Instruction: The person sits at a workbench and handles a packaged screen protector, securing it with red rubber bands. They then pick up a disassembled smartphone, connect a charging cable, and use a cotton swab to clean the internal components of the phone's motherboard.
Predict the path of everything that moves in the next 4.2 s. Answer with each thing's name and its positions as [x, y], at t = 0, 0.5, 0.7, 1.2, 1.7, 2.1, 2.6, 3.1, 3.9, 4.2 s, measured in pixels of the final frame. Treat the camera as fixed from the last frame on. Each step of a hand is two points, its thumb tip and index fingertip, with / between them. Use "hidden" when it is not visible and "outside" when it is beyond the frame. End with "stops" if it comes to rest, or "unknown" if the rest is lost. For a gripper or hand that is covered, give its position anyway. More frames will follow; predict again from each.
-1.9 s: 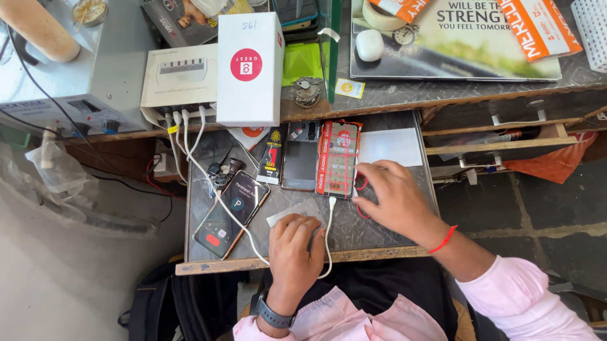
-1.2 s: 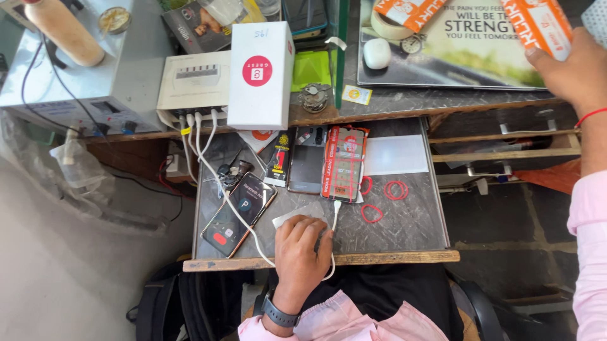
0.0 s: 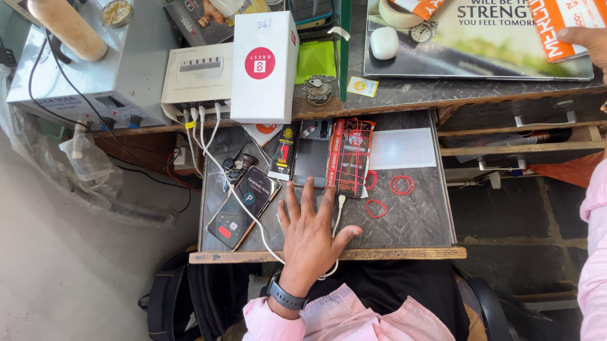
orange and white Mercury packet: [567, 27] [570, 25] [582, 35] [445, 193] [429, 209] [390, 239] [373, 239] [358, 226] [259, 204] [348, 199]
disassembled smartphone with exposed battery: hidden hidden hidden hidden hidden hidden hidden [403, 229] [378, 212] [406, 240]
left hand: [362, 227]/[331, 183] [361, 227]/[329, 184] [360, 227]/[330, 187] [353, 226]/[327, 188] [348, 228]/[324, 192] [343, 237]/[340, 200] [372, 281]/[330, 191] [344, 260]/[308, 178] [241, 223]/[194, 204] [324, 214]/[305, 195]
right hand: [546, 29]/[542, 28] [587, 23]/[571, 29] outside/[593, 44] [467, 214]/[463, 199] [459, 225]/[448, 206] [432, 227]/[417, 209] [399, 201]/[382, 192] [411, 203]/[392, 188] [404, 211]/[407, 186] [436, 233]/[437, 200]

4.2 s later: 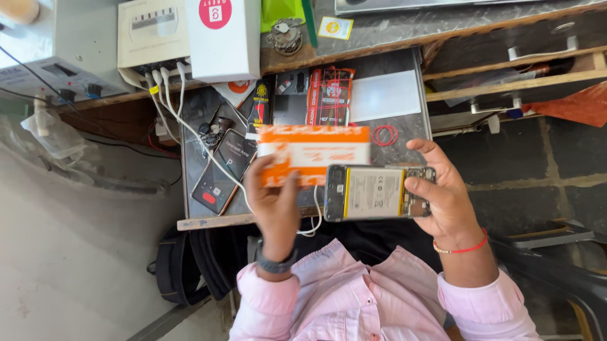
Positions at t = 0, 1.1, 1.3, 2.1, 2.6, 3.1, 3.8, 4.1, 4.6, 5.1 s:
orange and white Mercury packet: [313, 154] [388, 132] stops
disassembled smartphone with exposed battery: [379, 192] [380, 227] [380, 230] [408, 167] [392, 177] [390, 171] [382, 173] [385, 172] stops
left hand: [295, 174]/[272, 155] [339, 239]/[341, 221] [339, 245]/[343, 226] [366, 128]/[365, 121] [374, 169]/[390, 156] [373, 167]/[387, 157] [383, 172]/[381, 158] [371, 175]/[385, 163] stops
right hand: [408, 182]/[410, 147] [415, 238]/[406, 175] [418, 241]/[406, 175] [471, 144]/[405, 106] [432, 169]/[384, 134] [429, 162]/[381, 133] [423, 159]/[371, 134] [432, 154]/[374, 132] [432, 149]/[373, 132] [399, 170]/[375, 137]

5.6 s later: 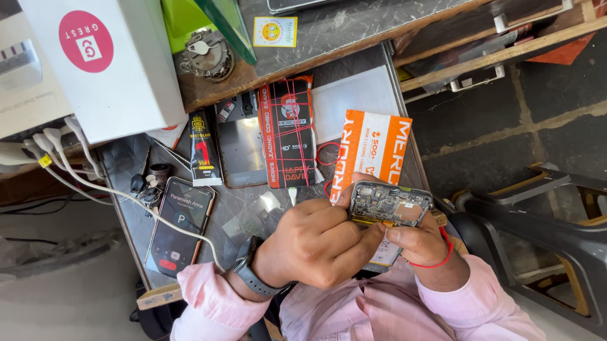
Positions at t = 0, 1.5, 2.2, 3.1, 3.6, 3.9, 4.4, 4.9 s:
disassembled smartphone with exposed battery: [384, 224] [385, 222] [381, 225] [399, 228] [399, 230] [398, 230] [395, 228] [391, 230]
left hand: [365, 243]/[382, 227] [356, 218]/[366, 210] [368, 229]/[360, 225] [360, 246]/[388, 236] [357, 251]/[386, 238] [356, 253]/[386, 239] [348, 239]/[374, 224] [347, 219]/[363, 207]
right hand: [395, 235]/[359, 183] [394, 231]/[363, 174] [388, 233]/[362, 172] [411, 236]/[379, 171] [407, 240]/[382, 177] [400, 239]/[383, 180] [389, 235]/[387, 185] [386, 237]/[386, 186]

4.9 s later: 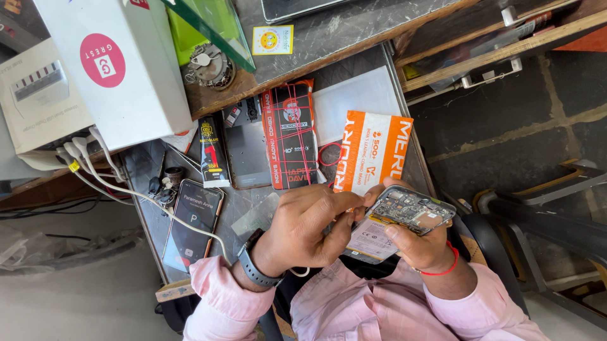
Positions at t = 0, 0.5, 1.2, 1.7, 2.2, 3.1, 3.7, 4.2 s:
left hand: [345, 212]/[359, 201] [350, 210]/[361, 193] [354, 211]/[365, 191] [355, 213]/[365, 195] [355, 210]/[364, 193] [361, 219]/[357, 200] [384, 304]/[393, 282] outside
right hand: [389, 231]/[388, 180] [392, 222]/[388, 172] [404, 210]/[387, 159] [404, 208]/[385, 159] [390, 219]/[390, 169] [400, 211]/[394, 163] [399, 216]/[393, 173] [390, 219]/[378, 164]

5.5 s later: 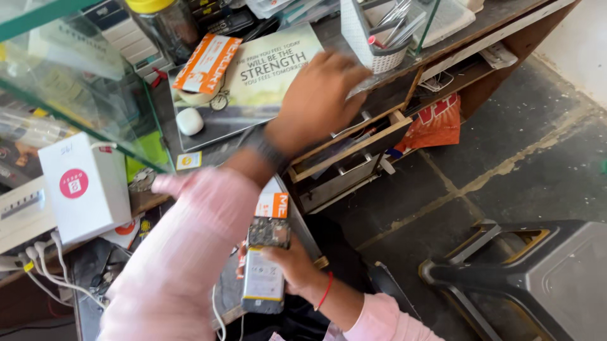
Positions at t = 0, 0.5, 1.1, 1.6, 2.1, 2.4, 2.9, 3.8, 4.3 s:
disassembled smartphone with exposed battery: [267, 264] [268, 259] [269, 253] [265, 261] [254, 268] [254, 271] [261, 266] [268, 261] [267, 261]
white cleaning brush: hidden hidden [226, 84] outside [20, 215] [41, 224] outside outside outside
left hand: [361, 97]/[368, 68] outside [237, 115]/[237, 96] [39, 177]/outside [91, 224]/[27, 212] [114, 234]/[42, 220] outside [1, 128]/outside outside
right hand: [263, 252]/[250, 234] [269, 240]/[264, 225] [267, 244]/[257, 211] [262, 249]/[252, 218] [251, 258]/[238, 225] [252, 260]/[240, 226] [259, 256]/[246, 224] [264, 250]/[257, 219] [264, 250]/[254, 223]

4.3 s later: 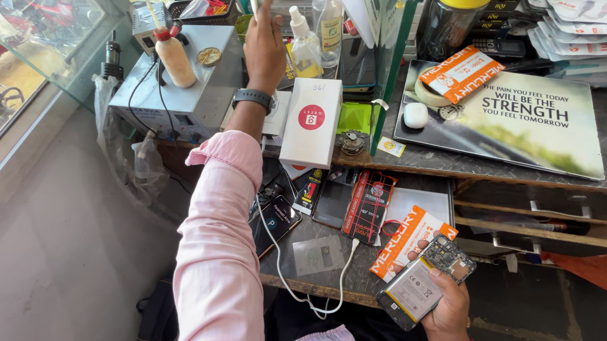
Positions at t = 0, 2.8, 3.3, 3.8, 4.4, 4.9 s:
disassembled smartphone with exposed battery: [426, 281] [427, 275] [427, 283] [422, 288] [420, 322] [419, 323]
white cleaning brush: [255, 9] hidden hidden hidden [382, 290] [382, 282]
right hand: [435, 272]/[432, 241] [435, 268]/[431, 239] [436, 274]/[435, 242] [430, 280]/[431, 248] [419, 312]/[418, 278] [414, 317]/[415, 280]

